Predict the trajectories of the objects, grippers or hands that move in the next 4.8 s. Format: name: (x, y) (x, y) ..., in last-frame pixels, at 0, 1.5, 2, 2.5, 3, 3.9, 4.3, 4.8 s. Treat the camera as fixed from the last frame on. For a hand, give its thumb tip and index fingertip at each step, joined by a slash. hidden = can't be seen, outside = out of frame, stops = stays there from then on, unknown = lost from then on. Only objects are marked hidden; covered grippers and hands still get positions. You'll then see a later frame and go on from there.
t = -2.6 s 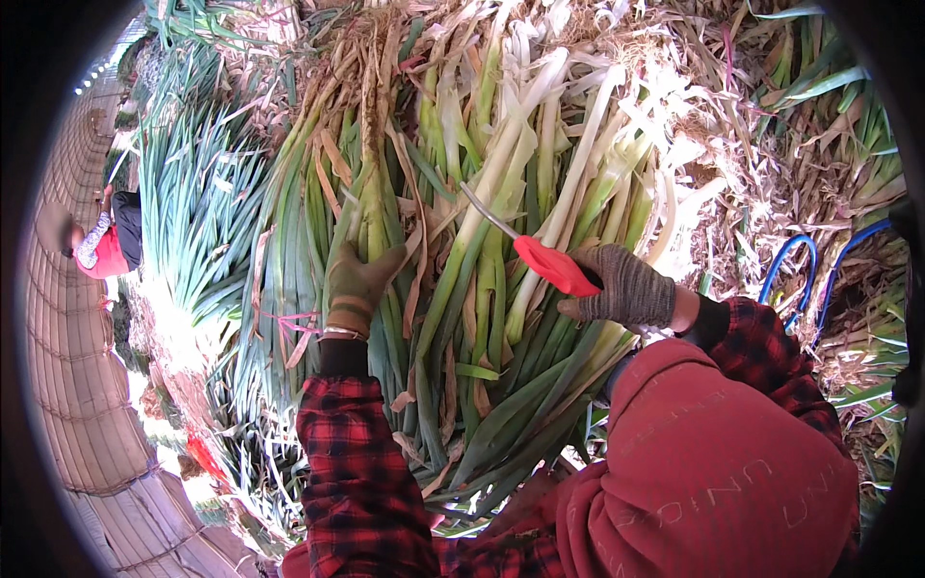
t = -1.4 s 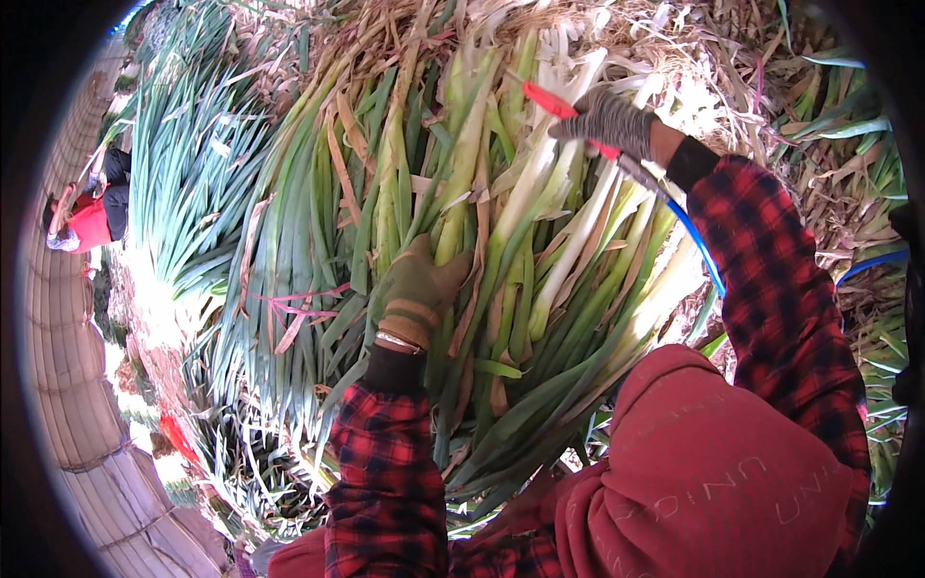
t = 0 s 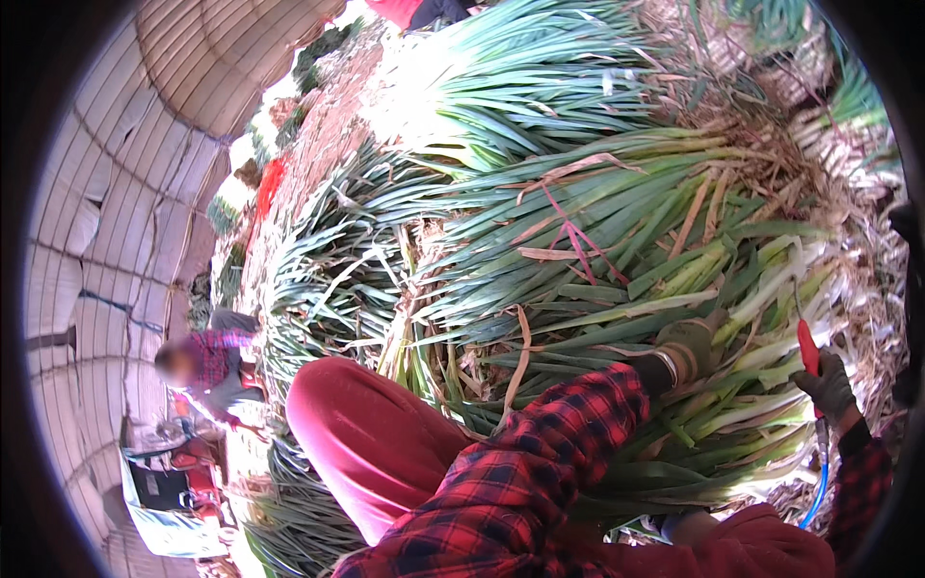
red air blow gun with blue hose: (809, 351) (798, 399) (775, 359) (820, 294) (776, 399) (770, 405) (776, 405) (771, 374)
bunch of green onions: hidden (730, 309) (710, 315) (707, 313) (718, 307) (701, 292) hidden hidden
bunch of green onions: hidden hidden hidden hidden (677, 160) (686, 161) (714, 299) (711, 297)
left hand: (722, 350)/(724, 316) (717, 319)/(709, 302) (703, 323)/(695, 304) (699, 327)/(697, 311) (712, 312)/(714, 290) (691, 193)/(670, 168) (711, 348)/(694, 334) (711, 353)/(692, 342)
right hand: (794, 386)/(809, 385) (778, 418)/(779, 424) (759, 382)/(770, 396) (806, 306)/(811, 324) (762, 422)/(769, 415) (752, 431)/(761, 421) (756, 432)/(761, 434) (755, 400)/(766, 404)

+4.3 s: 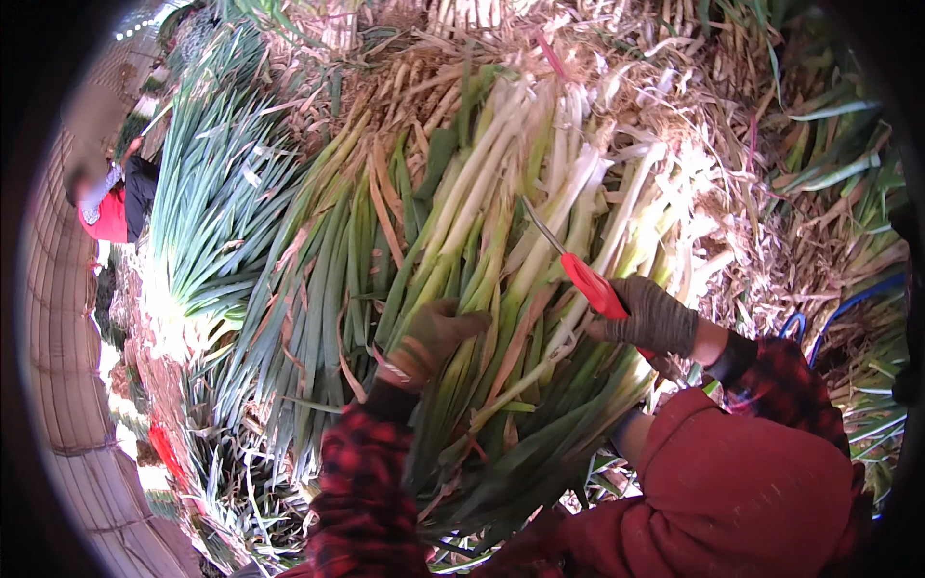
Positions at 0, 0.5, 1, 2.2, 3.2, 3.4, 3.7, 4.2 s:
red air blow gun with blue hose: (593, 286) (566, 261) (567, 178) (609, 264) (599, 306) (582, 329) (581, 303) (568, 266)
bunch of green onions: (437, 275) (446, 266) (450, 270) (451, 255) hidden hidden hidden hidden
bunch of green onions: hidden hidden hidden (385, 215) (452, 251) (452, 281) (466, 282) (467, 273)
left hand: (476, 312)/(461, 309) (491, 307)/(474, 310) (492, 311)/(479, 312) (408, 224)/(373, 218) (494, 291)/(464, 274) (499, 316)/(478, 300) (492, 313)/(473, 298) (488, 313)/(473, 299)
right hand: (590, 335)/(609, 318) (570, 302)/(593, 284) (557, 221)/(581, 213) (616, 310)/(625, 290) (601, 354)/(596, 339) (590, 378)/(596, 352) (586, 351)/(606, 334) (577, 312)/(596, 290)

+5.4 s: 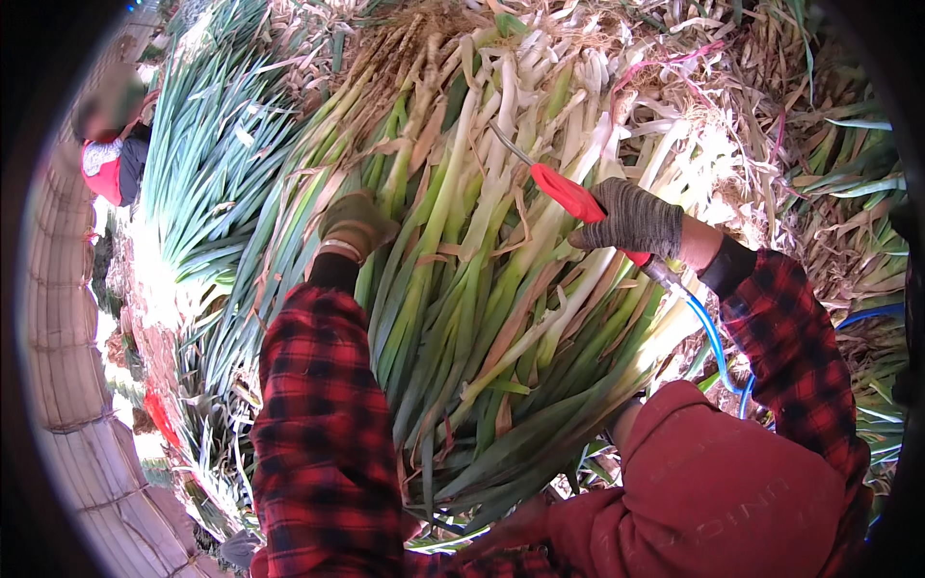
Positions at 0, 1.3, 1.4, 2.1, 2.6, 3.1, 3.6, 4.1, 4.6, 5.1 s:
red air blow gun with blue hose: (567, 194) (515, 129) (513, 126) (580, 194) (616, 221) (583, 281) (586, 303) (592, 300) (589, 309) (604, 302)
bunch of green onions: (387, 195) (451, 236) (450, 235) (463, 218) (205, 418) hidden hidden hidden hidden hidden
bunch of green onions: hidden hidden hidden hidden hidden hidden (337, 165) (389, 140) (383, 173) (362, 200)
left hand: (392, 224)/(370, 202) (470, 275)/(436, 252) (471, 274)/(439, 251) (502, 251)/(479, 233) (199, 415)/(201, 395) (187, 513)/(163, 502) (350, 178)/(338, 160) (410, 146)/(385, 122) (411, 191)/(381, 169) (382, 205)/(367, 200)
right hand: (574, 246)/(602, 225) (521, 174)/(546, 161) (519, 168)/(543, 157) (577, 241)/(610, 229) (607, 280)/(623, 266) (586, 335)/(598, 308) (584, 353)/(603, 324) (587, 349)/(602, 319) (585, 361)/(598, 330) (600, 357)/(610, 322)

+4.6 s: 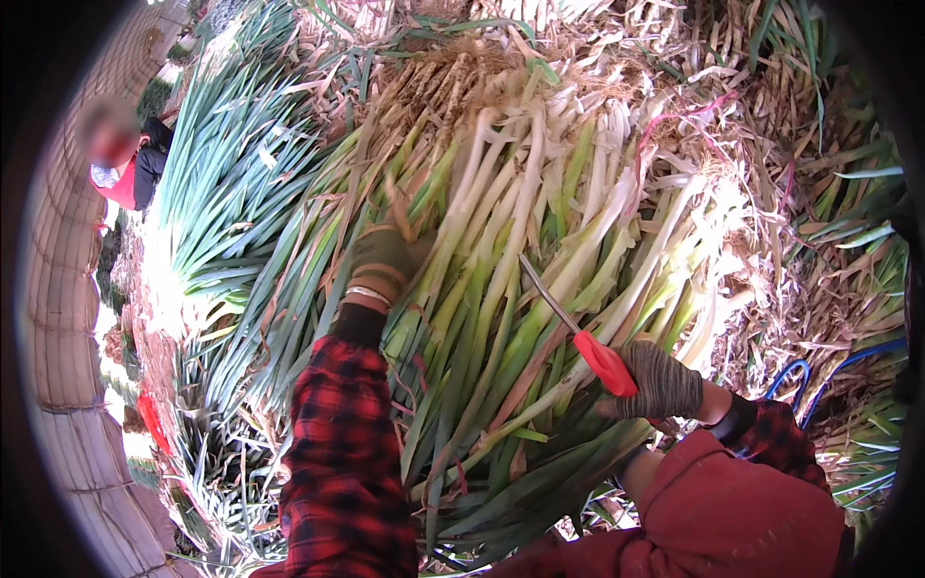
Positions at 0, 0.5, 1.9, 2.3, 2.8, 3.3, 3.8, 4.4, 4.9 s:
red air blow gun with blue hose: (604, 363) (618, 356) (620, 192) (608, 275) (618, 303) (616, 318) (585, 331) (593, 324) (603, 325)
bunch of green onions: (405, 217) (385, 245) (501, 295) (501, 297) hidden hidden hidden hidden hidden
bunch of thin green onions with dry skins: hidden hidden hidden hidden (355, 198) (348, 205) (261, 253) hidden hidden
left hand: (432, 238)/(402, 212) (406, 252)/(390, 245) (522, 333)/(504, 299) (460, 213)/(440, 187) (372, 219)/(355, 183) (365, 219)/(349, 200) (305, 284)/(299, 263) unknown
right hand: (598, 413)/(611, 382) (613, 409)/(622, 375) (610, 233)/(632, 236) (605, 324)/(637, 306) (617, 351)/(634, 326) (611, 363)/(628, 341) (588, 377)/(600, 348) (592, 364)/(604, 352) (595, 375)/(606, 345)

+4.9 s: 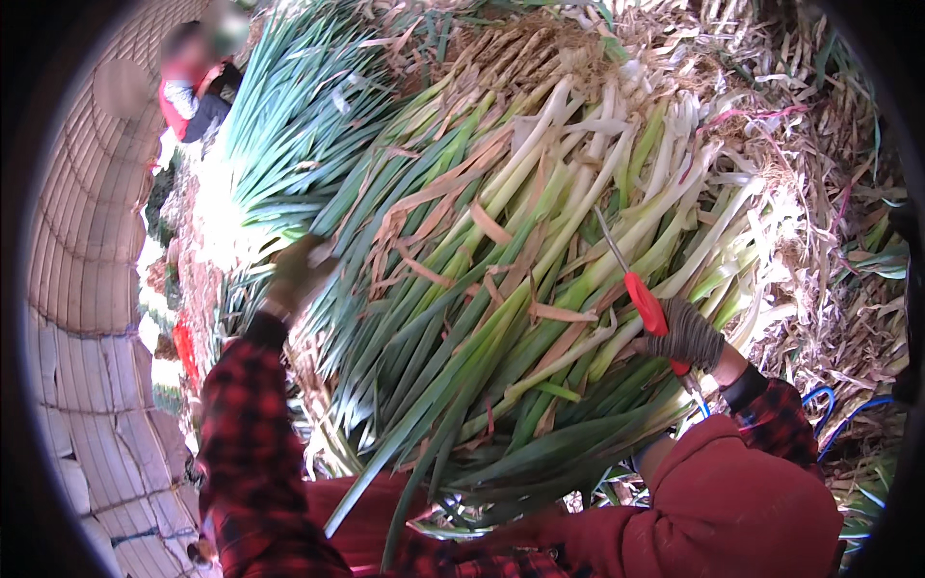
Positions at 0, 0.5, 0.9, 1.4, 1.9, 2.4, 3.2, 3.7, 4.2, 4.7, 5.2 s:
red air blow gun with blue hose: (645, 303) (645, 316) (639, 309) (643, 346) (652, 253) (678, 160) (689, 335) (671, 332) (666, 341) (658, 348) (680, 343)
bunch of green onions: (426, 152) (437, 163) (404, 175) (542, 280) (550, 277) (551, 278) (554, 252) stops
bunch of green onions: hidden hidden hidden hidden hidden hidden (382, 146) (376, 171) (435, 250) (446, 219) (429, 247)
single thin green onion: hidden hidden hidden hidden hidden hidden hidden hidden hidden (430, 200) (208, 371)
left hand: (325, 269)/(315, 252) (454, 181)/(427, 155) (414, 202)/(400, 184) (550, 312)/(522, 283) (551, 316)/(520, 284) (555, 316)/(532, 276) (385, 165)/(355, 145) (378, 190)/(368, 182) (455, 311)/(423, 274) (454, 228)/(431, 202) (220, 377)/(204, 375)
right hand: (630, 351)/(645, 325) (628, 360)/(649, 334) (626, 355)/(643, 331) (637, 393)/(657, 374) (642, 298)/(670, 290) (667, 192)/(674, 196) (667, 375)/(698, 364) (650, 376)/(680, 356) (647, 392)/(673, 367) (642, 399)/(669, 373) (666, 392)/(677, 376)

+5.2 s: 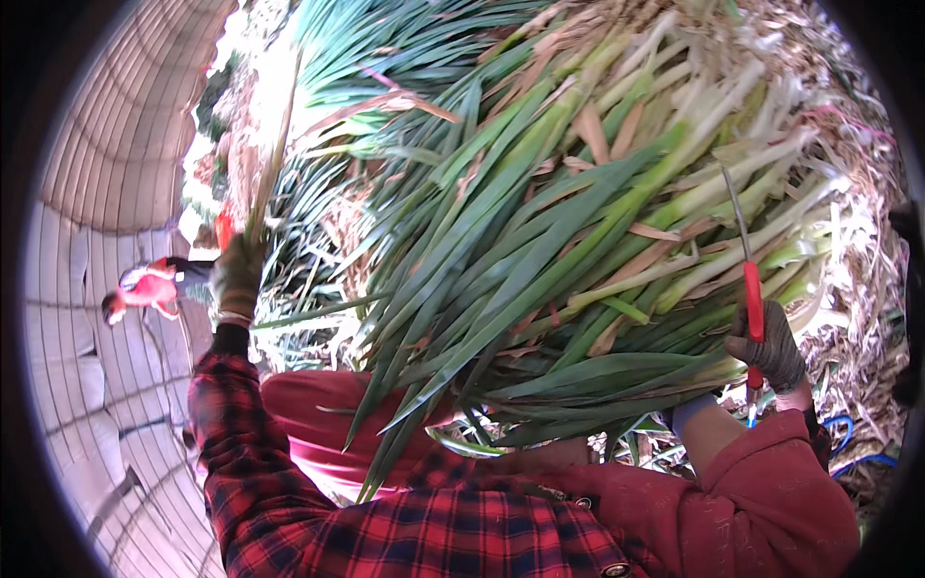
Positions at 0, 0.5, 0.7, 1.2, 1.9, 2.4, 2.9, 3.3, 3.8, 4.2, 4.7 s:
red air blow gun with blue hose: (753, 303) (741, 306) (737, 308) (733, 307) (703, 318) (696, 334) (761, 200) (798, 142) (713, 350) (717, 321) (728, 248)
bunch of green onions: (528, 144) (528, 144) (528, 144) (514, 101) (618, 208) (629, 216) (633, 215) (644, 223) (634, 221) stops
left hand: (265, 245)/(248, 243) (339, 212)/(332, 202) (512, 119)/(495, 93) (528, 111)/(511, 104) (612, 237)/(594, 207) (625, 243)/(606, 213) (627, 245)/(598, 210) (647, 261)/(623, 231) (640, 237)/(624, 225) (638, 242)/(618, 223) (641, 250)/(604, 219)
right hand: (730, 348)/(741, 338) (718, 349)/(738, 339) (713, 352)/(732, 341) (708, 350)/(733, 337) (692, 373)/(711, 354) (690, 373)/(714, 356) (746, 239)/(765, 249) (781, 169)/(784, 176) (694, 397)/(715, 380) (706, 372)/(725, 357) (716, 298)/(740, 294)

